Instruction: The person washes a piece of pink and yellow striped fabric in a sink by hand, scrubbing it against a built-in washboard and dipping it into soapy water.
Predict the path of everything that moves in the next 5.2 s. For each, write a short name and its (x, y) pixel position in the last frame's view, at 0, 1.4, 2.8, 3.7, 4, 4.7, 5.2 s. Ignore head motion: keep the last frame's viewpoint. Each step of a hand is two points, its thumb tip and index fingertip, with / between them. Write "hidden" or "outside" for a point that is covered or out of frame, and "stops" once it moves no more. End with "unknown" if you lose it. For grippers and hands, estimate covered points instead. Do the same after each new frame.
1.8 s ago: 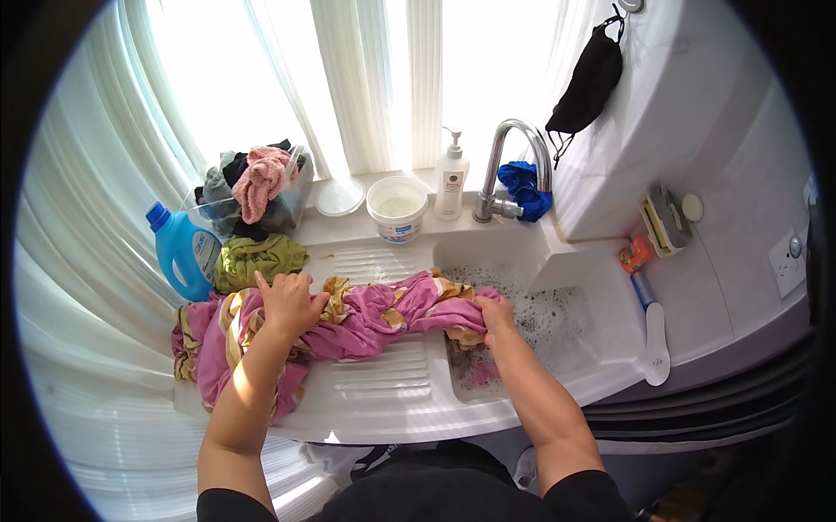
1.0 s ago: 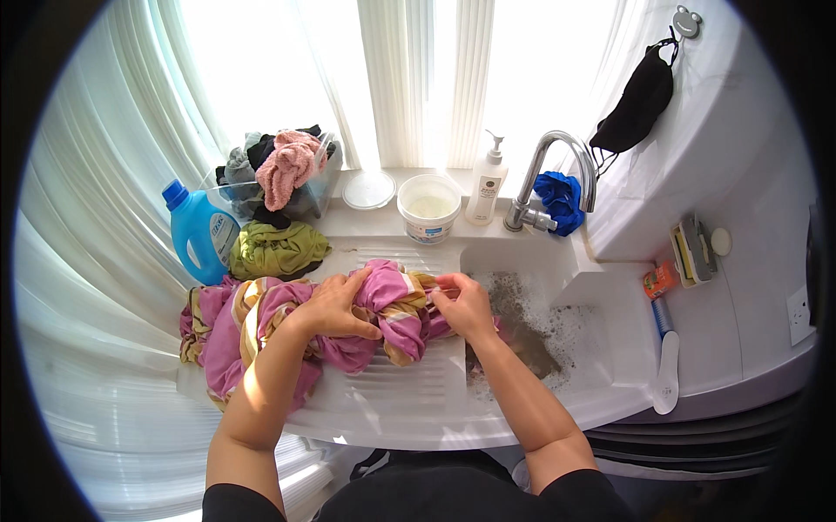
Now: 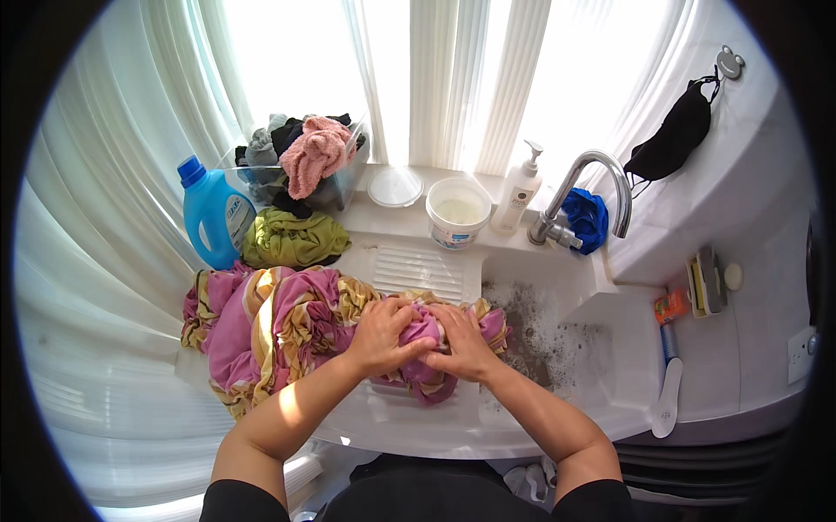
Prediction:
pink and yellow striped fabric: (320, 329) (315, 326) (309, 306) (323, 326) (310, 300) (321, 321) (316, 304)
left hand: (429, 337)/(416, 315) (430, 331)/(412, 324) (414, 296)/(397, 291) (415, 359)/(402, 348) (408, 281)/(400, 280) (409, 365)/(399, 338) (411, 305)/(406, 292)
right hand: (420, 350)/(425, 312) (414, 366)/(421, 320) (416, 318)/(427, 291) (410, 382)/(423, 354) (409, 310)/(420, 293) (420, 390)/(418, 357) (417, 330)/(421, 314)

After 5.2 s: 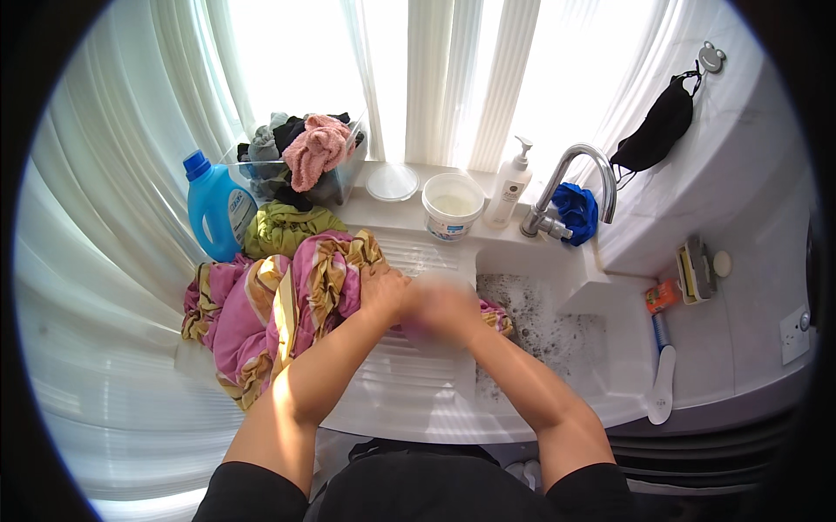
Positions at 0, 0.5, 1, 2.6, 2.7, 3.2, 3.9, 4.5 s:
pink and yellow striped fabric: (317, 298) (320, 301) (340, 317) (332, 307) (329, 302) (324, 299) stops
left hand: (408, 298)/(403, 286) (409, 287)/(397, 293) (319, 305)/(320, 282) (443, 302)/(425, 279) (448, 315)/(431, 302) (416, 286)/(401, 289) (417, 279)/(409, 271) (429, 271)/(410, 279)
right hand: (415, 320)/(418, 306) (416, 307)/(425, 304) (402, 311)/(399, 296) (485, 302)/(480, 305) (461, 311)/(456, 309) (425, 307)/(432, 293) (423, 286)/(430, 274) (425, 285)/(431, 274)

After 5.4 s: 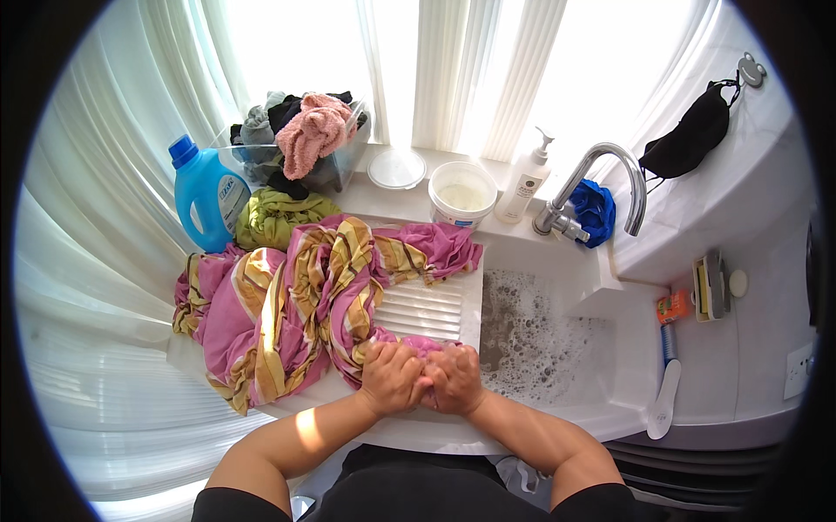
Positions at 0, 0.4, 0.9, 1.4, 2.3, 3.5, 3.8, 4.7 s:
left hand: (433, 364)/(419, 347) (438, 342)/(421, 317) (429, 301)/(419, 297) (427, 282)/(418, 287) (428, 402)/(414, 378) (435, 365)/(425, 335) (425, 276)/(418, 278) (428, 305)/(419, 314)
right hand: (419, 376)/(427, 356) (424, 357)/(430, 320) (428, 315)/(434, 298) (435, 283)/(439, 271) (424, 419)/(434, 387) (426, 394)/(431, 349) (430, 306)/(433, 285) (421, 345)/(438, 314)

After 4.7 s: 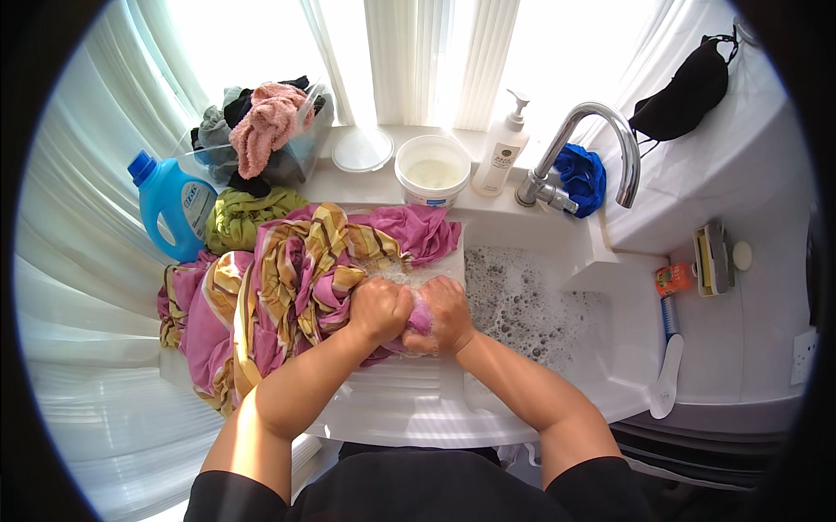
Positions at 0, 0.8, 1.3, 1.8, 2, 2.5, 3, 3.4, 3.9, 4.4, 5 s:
pink and yellow striped fabric: (300, 284) (353, 278) (334, 281) (360, 281) (351, 286) (341, 283) (353, 284) (354, 281) (349, 281) (343, 287) (359, 286)
left hand: (409, 293)/(400, 302) (498, 357)/(518, 307) (476, 344)/(479, 326) (494, 259)/(493, 271) (507, 308)/(500, 280) (493, 352)/(491, 340) (490, 285)/(528, 311) (502, 296)/(527, 300) (499, 306)/(494, 320) (499, 293)/(514, 313) (517, 293)/(520, 301)
right hand: (404, 335)/(419, 301) (619, 298)/(614, 303) (534, 354)/(531, 327) (598, 315)/(602, 325) (576, 320)/(595, 307) (549, 321)/(565, 310) (525, 337)/(535, 299) (491, 336)/(511, 313) (547, 297)/(551, 300) (523, 349)/(522, 309) (529, 312)/(532, 300)

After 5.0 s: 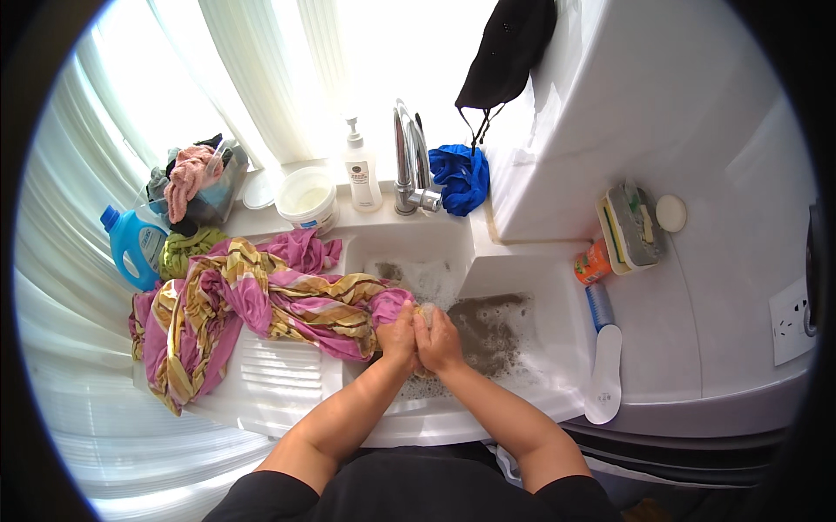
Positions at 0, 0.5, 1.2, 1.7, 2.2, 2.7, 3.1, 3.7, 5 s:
pink and yellow striped fabric: (255, 304) (256, 302) (246, 304) (203, 307) (207, 315) (209, 314) (204, 308) (204, 306) (212, 310)
left hand: (408, 301)/(414, 309) (419, 335)/(397, 303) (363, 337)/(364, 329) (223, 323)/(218, 310) (278, 344)/(265, 322) (281, 360)/(270, 360) (296, 332)/(277, 309) (296, 323)/(287, 312) (302, 381)/(293, 358)
right hand: (413, 319)/(424, 307) (436, 352)/(446, 315) (444, 322)/(443, 307) (282, 332)/(273, 292) (284, 361)/(290, 319) (292, 379)/(298, 358) (301, 351)/(295, 316) (298, 340)/(303, 316) (303, 395)/(302, 373)

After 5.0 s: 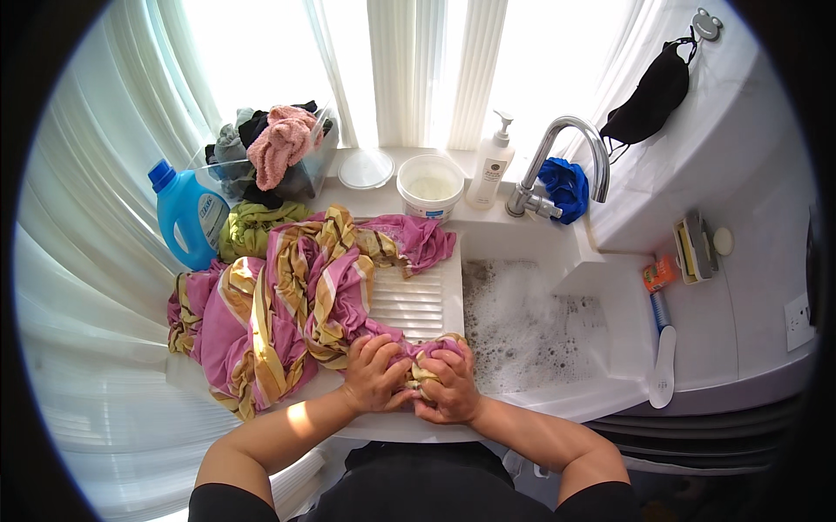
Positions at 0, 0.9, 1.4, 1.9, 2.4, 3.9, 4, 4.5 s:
pink and yellow striped fabric: (303, 298) (301, 292) (295, 294) (344, 288) (338, 288) (340, 286) stops
left hand: (418, 377)/(408, 352) (414, 333)/(402, 332) (417, 281)/(404, 288) (501, 314)/(489, 267) (489, 352)/(497, 325) (469, 351)/(486, 306) (470, 347)/(487, 298) (450, 326)/(457, 305)
right hand: (415, 392)/(418, 368) (405, 364)/(416, 333) (411, 310)/(414, 294) (624, 296)/(609, 291) (524, 364)/(521, 327) (529, 364)/(528, 321) (532, 362)/(534, 317) (543, 314)/(541, 298)

